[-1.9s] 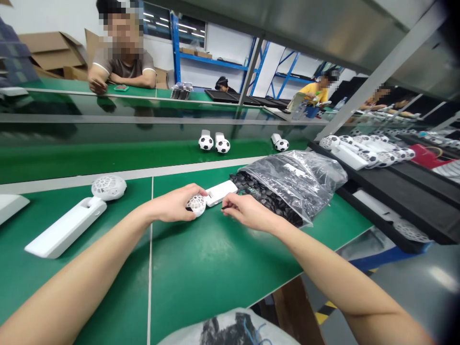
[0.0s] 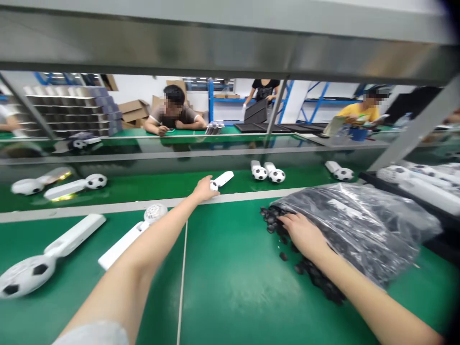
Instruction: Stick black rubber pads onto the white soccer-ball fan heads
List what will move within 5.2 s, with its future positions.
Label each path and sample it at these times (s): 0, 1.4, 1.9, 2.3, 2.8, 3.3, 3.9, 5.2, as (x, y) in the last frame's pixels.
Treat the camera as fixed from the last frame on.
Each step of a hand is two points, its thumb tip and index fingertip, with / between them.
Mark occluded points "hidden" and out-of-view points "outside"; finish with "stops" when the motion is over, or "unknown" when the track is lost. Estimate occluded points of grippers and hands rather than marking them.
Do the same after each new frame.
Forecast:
white soccer-ball handheld fan: (219, 182) (285, 196) stops
white soccer-ball handheld fan: (135, 235) (239, 243) (240, 243) (241, 246) (223, 241) (223, 240) (223, 241) (231, 235)
left hand: (219, 192)/(213, 176) (245, 264)/(240, 225) (246, 258)/(242, 228) (246, 262)/(243, 230) (219, 247)/(242, 231) (219, 246)/(243, 231) (247, 265)/(240, 230) (234, 268)/(245, 244)
right hand: (285, 223)/(279, 218) (254, 259)/(252, 260) (247, 254)/(248, 238) (256, 217)/(256, 217) (272, 222)/(267, 220) (261, 245)/(257, 246) (245, 257)/(245, 255) (265, 231)/(260, 231)

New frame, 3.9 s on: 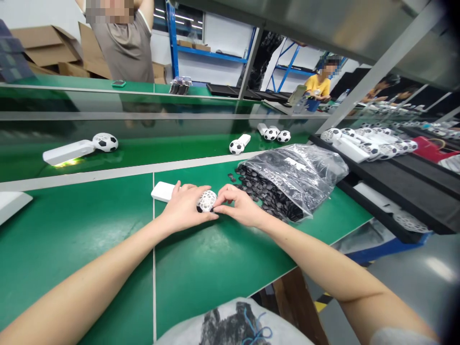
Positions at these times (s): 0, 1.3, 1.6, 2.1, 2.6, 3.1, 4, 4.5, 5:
white soccer-ball handheld fan: (194, 199) (202, 194) (202, 193) (202, 193) (202, 192) (202, 193) (203, 193) (202, 196) (203, 192)
left hand: (217, 216)/(211, 189) (205, 221)/(215, 200) (209, 221)/(214, 196) (210, 217)/(215, 202) (212, 217)/(215, 201) (214, 215)/(216, 203) (201, 219)/(208, 194) (190, 216)/(205, 192) (204, 208)/(203, 195)
right hand: (216, 210)/(216, 208) (234, 188)/(229, 188) (216, 211)/(214, 212) (210, 210)/(213, 209) (210, 212)/(214, 207) (209, 210)/(215, 204) (232, 180)/(230, 177) (221, 199)/(217, 200) (203, 204)/(204, 203)

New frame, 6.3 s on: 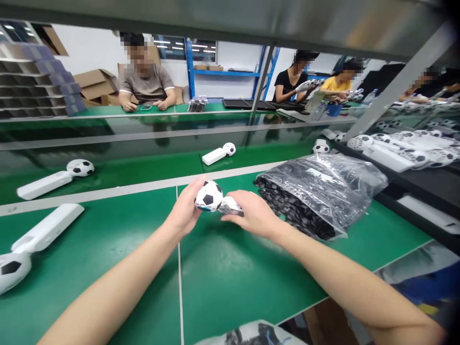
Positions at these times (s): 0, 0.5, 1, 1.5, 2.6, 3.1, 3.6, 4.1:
white soccer-ball handheld fan: (216, 199) (227, 220) (243, 229) (243, 225) (290, 292) (278, 252) outside outside
left hand: (206, 176)/(213, 183) (218, 204)/(228, 201) (250, 230)/(247, 216) (236, 209)/(242, 211) (213, 181)/(210, 180) (218, 196)/(231, 196) outside/(295, 301) unknown
right hand: (223, 219)/(226, 206) (216, 240)/(223, 200) (228, 242)/(234, 208) (237, 235)/(235, 221) (304, 342)/(304, 314) (276, 293)/(283, 262) unknown

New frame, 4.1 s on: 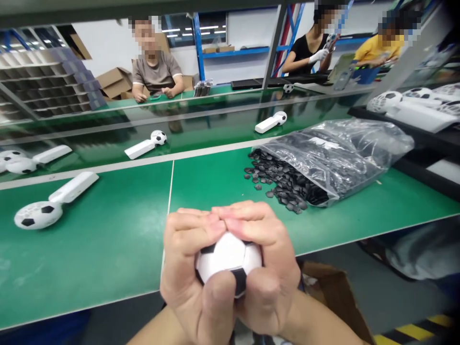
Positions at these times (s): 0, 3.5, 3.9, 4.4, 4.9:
white soccer-ball handheld fan: (229, 261) (220, 119) stops
white soccer-ball handheld fan: (22, 165) (146, 170) (190, 184) (209, 184) (222, 188)
black rubber pad: hidden (243, 202) (252, 197) (241, 185) (223, 193)
left hand: (233, 276)/(236, 240) (152, 180)/(157, 167) (194, 197)/(195, 182) (218, 192)/(217, 172) (222, 198)/(220, 172)
right hand: (265, 290)/(229, 238) (249, 202)/(243, 204) (256, 196)/(254, 199) (244, 185)/(242, 186) (228, 193)/(229, 193)

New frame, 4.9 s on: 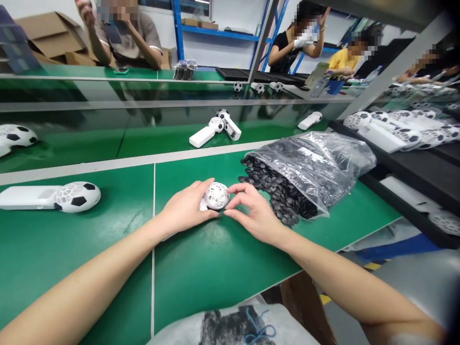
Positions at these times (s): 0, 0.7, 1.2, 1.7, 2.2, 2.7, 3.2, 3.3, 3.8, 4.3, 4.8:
white soccer-ball handheld fan: (214, 196) (218, 197) (192, 187) (193, 187) (191, 188) (193, 187) (196, 187) (197, 187) (204, 186) stops
left hand: (218, 213)/(214, 180) (221, 211)/(220, 189) (184, 193)/(209, 180) (184, 194)/(208, 179) (214, 212)/(208, 179) (213, 206)/(209, 182) (215, 214)/(212, 183) (215, 212)/(214, 185) (213, 213)/(218, 185) (207, 214)/(218, 189) (216, 215)/(219, 190)
right hand: (228, 211)/(230, 211) (226, 206)/(223, 186) (242, 180)/(241, 178) (235, 188)/(231, 188) (209, 202)/(210, 202) (210, 202)/(211, 185) (239, 181)/(238, 178) (246, 182)/(245, 181) (238, 190)/(235, 190) (226, 198)/(219, 194) (215, 207)/(208, 208)

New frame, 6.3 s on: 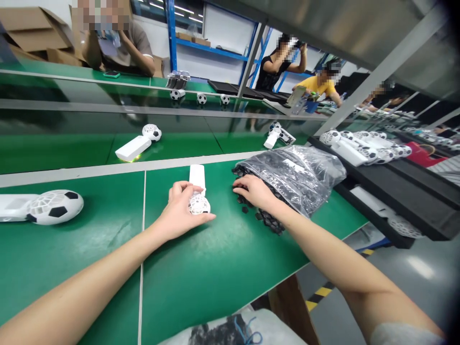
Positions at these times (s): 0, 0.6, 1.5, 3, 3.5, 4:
white soccer-ball handheld fan: (198, 193) (203, 202) (199, 203) (157, 138) stops
white soccer-ball handheld fan: hidden outside outside (60, 138) (168, 183) (175, 199)
left hand: (212, 217)/(203, 192) (194, 223)/(209, 197) (203, 214)/(205, 199) (83, 145)/(67, 135) (182, 210)/(184, 190) (200, 206)/(186, 176)
right hand: (235, 188)/(234, 186) (238, 189)/(235, 188) (201, 213)/(204, 204) (254, 201)/(251, 195) (250, 208)/(245, 208) (245, 214)/(241, 214)

